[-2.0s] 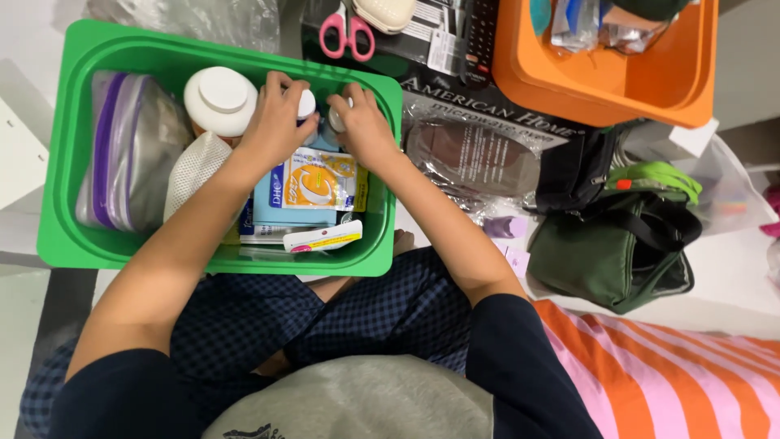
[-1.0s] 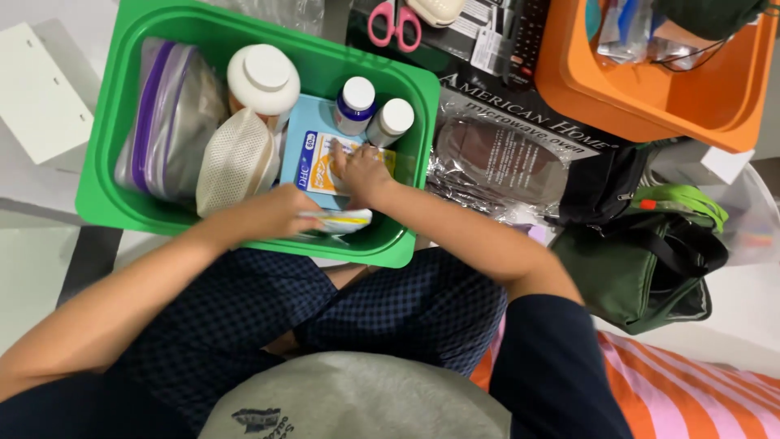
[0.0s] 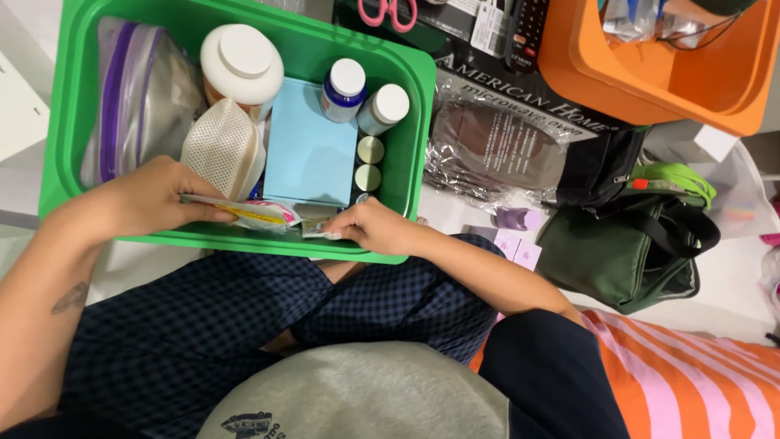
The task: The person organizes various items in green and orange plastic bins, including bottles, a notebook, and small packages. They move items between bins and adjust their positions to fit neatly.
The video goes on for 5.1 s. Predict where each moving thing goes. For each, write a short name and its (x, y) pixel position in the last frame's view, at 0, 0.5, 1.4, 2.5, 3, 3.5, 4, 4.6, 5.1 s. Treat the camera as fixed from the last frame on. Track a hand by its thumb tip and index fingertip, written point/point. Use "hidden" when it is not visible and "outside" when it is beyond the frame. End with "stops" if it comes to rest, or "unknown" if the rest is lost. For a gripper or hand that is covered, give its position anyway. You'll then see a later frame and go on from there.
white and orange vitamin C packet: (317, 228) (297, 220) hidden hidden (342, 230) (352, 212) (361, 180) (362, 171) (364, 171)
pink, white and yellow packet: (250, 213) (279, 233) (290, 222) hidden hidden (280, 232) (287, 249) (315, 242) (376, 229)
white and purple DHC packet: hidden hidden hidden (340, 238) (290, 216) (322, 223) (322, 223) (325, 221) (333, 232)
left hand: (230, 220)/(237, 212) (263, 241)/(266, 231) (288, 189)/(289, 196) (335, 271)/(330, 222) (290, 248)/(300, 192) (275, 267)/(292, 219) (317, 248)/(308, 233) (334, 249)/(313, 240) (316, 241)/(323, 238)
right hand: (335, 234)/(321, 229) (327, 236)/(319, 226) (345, 252)/(352, 251) (362, 246)/(335, 234) (372, 235)/(360, 229) (388, 219)/(363, 205) (400, 192)/(383, 181) (397, 181)/(379, 164) (396, 179)/(384, 163)

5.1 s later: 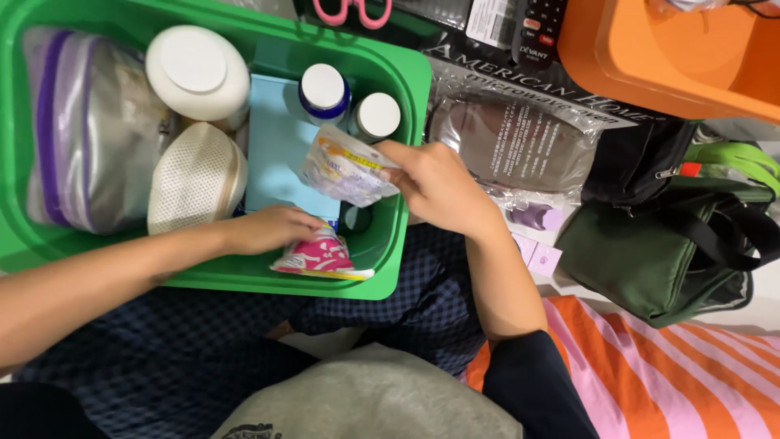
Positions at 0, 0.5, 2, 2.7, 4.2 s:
white and orange vitamin C packet: (350, 167) (401, 126) (433, 157) (371, 153) (314, 239)
white and purple DHC packet: (329, 226) hidden hidden hidden (264, 215)
left hand: (309, 238)/(321, 231) (320, 249)/(348, 219) (314, 256)/(338, 235) (275, 249)/(317, 227) (314, 256)/(305, 222)
right hand: (390, 175)/(375, 156) (468, 140)/(469, 124) (505, 123)/(508, 88) (402, 159)/(400, 121) (321, 286)/(345, 269)

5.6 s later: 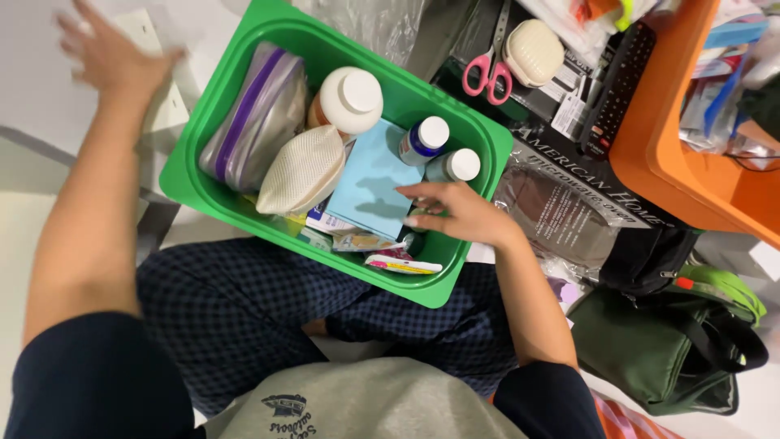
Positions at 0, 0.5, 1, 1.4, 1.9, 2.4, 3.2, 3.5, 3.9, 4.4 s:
blue bottle with white cap: (423, 140) (432, 145) (473, 174) (522, 202) (524, 199) (510, 190) (417, 164) (370, 160) (373, 151) (355, 160)
white rectangular box: (149, 73) (132, 39) (355, 82) (496, 195) (438, 181) (437, 176) (426, 169) stops
cream mesh pouch: (301, 169) (301, 169) (301, 169) (301, 169) (301, 169) (301, 169) (338, 166) (309, 196) (309, 182) (225, 126)
left hand: (175, 56)/outside (175, 70)/(72, 15) (316, 128)/outside (426, 206)/(449, 91) (420, 194)/(399, 107) (409, 187)/(391, 124) (334, 192)/(325, 112) (326, 177)/(320, 131) (308, 147)/(305, 141) (177, 94)/(163, 96)
right hand: (413, 220)/(402, 186) (427, 172)/(431, 121) (464, 200)/(486, 163) (504, 214)/(555, 190) (503, 211)/(554, 191) (497, 205)/(542, 172) (418, 182)/(445, 137) (372, 184)/(379, 140) (368, 173)/(358, 129) (359, 179)/(341, 136)

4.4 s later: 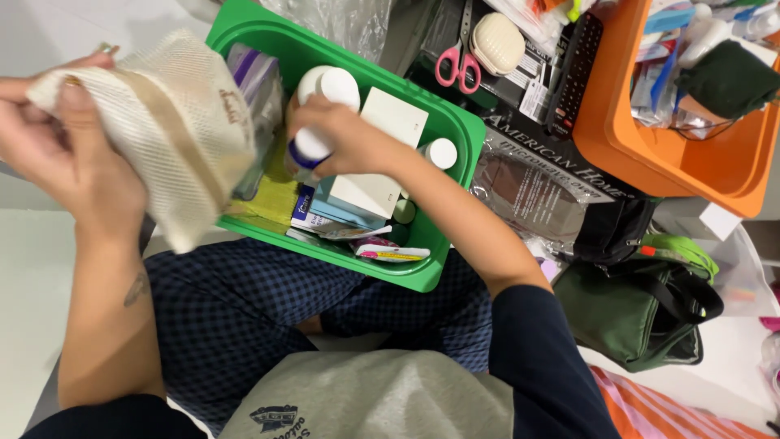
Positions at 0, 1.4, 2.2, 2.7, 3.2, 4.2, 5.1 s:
pale grey bottle with white cap: (438, 155) (416, 160) (289, 133) (271, 133) (270, 136) (267, 143) (267, 143)
white rectangular box: (379, 152) (379, 152) (379, 152) (379, 152) (379, 152) (362, 151) (361, 153)
cream mesh pouch: (165, 128) (269, 195) (282, 207) (269, 194) stops
clear zip bag with purple seal: (258, 98) (258, 98) (258, 98) (237, 87) (251, 76) (241, 99) (244, 106)
left hand: (105, 97)/(91, 100) (221, 155)/(202, 151) (293, 182)/(260, 175) (237, 108)/(209, 65) (237, 100)/(238, 88) (263, 119)/(250, 58) (266, 112)/(253, 47)
right hand: (317, 173)/(291, 130) (430, 172)/(424, 139) (311, 156)/(290, 107) (291, 148)/(261, 117) (269, 144)/(254, 127) (334, 152)/(398, 99) (274, 62)/(289, 12)

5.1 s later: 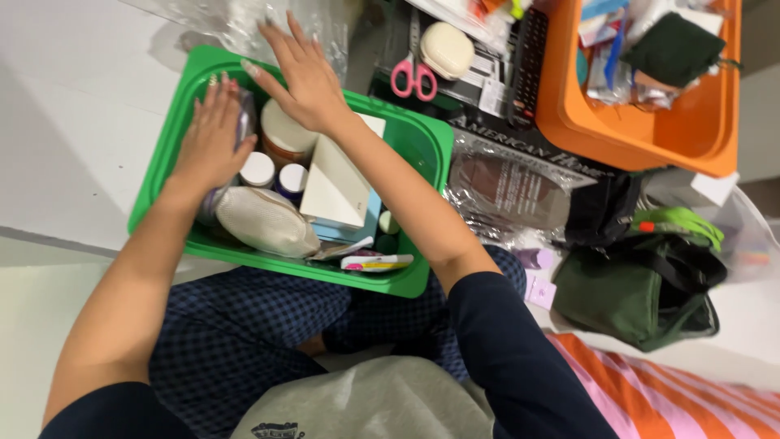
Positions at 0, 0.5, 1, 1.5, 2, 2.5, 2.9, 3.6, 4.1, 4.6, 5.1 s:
clear zip bag with purple seal: (227, 137) (218, 142) (203, 118) (208, 126) (230, 135) (211, 130) (192, 143) (177, 162) (187, 149) (189, 156) (197, 152)
large white bottle with orange label: (288, 129) (288, 129) (288, 129) (268, 115) (290, 121) (284, 114) (275, 123) (279, 132) (279, 132) (279, 132) (297, 122)
left hand: (253, 139)/(233, 81) (246, 136)/(236, 67) (280, 152)/(257, 90) (265, 147)/(261, 105) (250, 141)/(268, 102) (277, 148)/(259, 91) (310, 152)/(264, 88) (291, 155)/(250, 85) (269, 180)/(256, 146) (264, 156)/(249, 111) (319, 124)/(283, 84)
right hand: (253, 91)/(261, 44) (260, 99)/(227, 47) (258, 60)/(245, 12) (269, 142)/(279, 92) (298, 157)/(262, 103) (282, 95)/(269, 53) (260, 91)/(240, 41) (416, 180)/(422, 161) (400, 200)/(427, 156) (406, 201)/(430, 158) (409, 200)/(433, 156)

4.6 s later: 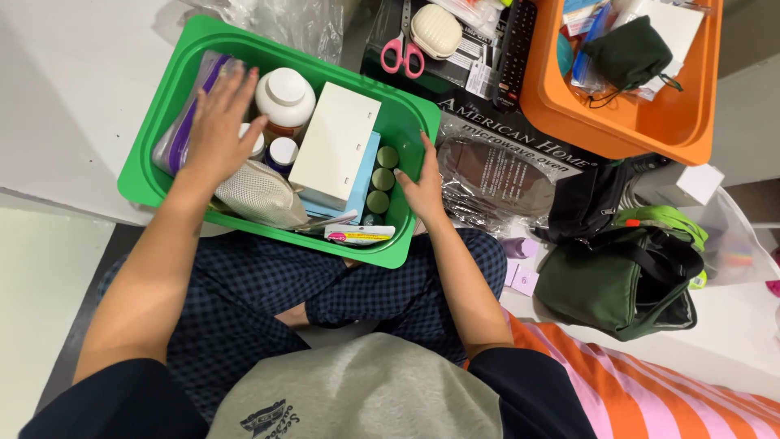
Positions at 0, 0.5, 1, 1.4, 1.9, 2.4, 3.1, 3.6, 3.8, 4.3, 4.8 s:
clear zip bag with purple seal: (195, 115) (203, 112) (203, 112) (203, 112) (192, 110) (224, 116) (204, 140) stops
large white bottle with orange label: (284, 100) (298, 92) (293, 87) (287, 92) (282, 112) stops
orange plastic bin: (624, 51) (624, 51) (624, 51) (624, 51) (624, 51) (624, 51) (624, 51) (624, 69) (651, 87) (624, 238) (575, 327)
left hand: (265, 120)/(253, 75) (319, 97)/(286, 56) (306, 79)/(275, 57) (295, 83)/(258, 52) (178, 139)/(184, 126) (221, 137)/(208, 106) (335, 176)/(344, 144) (434, 215)/(448, 185) (422, 222)/(434, 192) (465, 253)/(465, 209) (465, 342)/(481, 279)
right hand: (400, 173)/(423, 131) (402, 172)/(426, 130) (404, 170)/(427, 127) (401, 163)/(429, 125) (208, 62)/(208, 47) (231, 82)/(227, 54) (500, 217)/(498, 210) (614, 138)/(599, 130) (638, 165)/(632, 151) (566, 348)/(559, 339) outside/(519, 415)

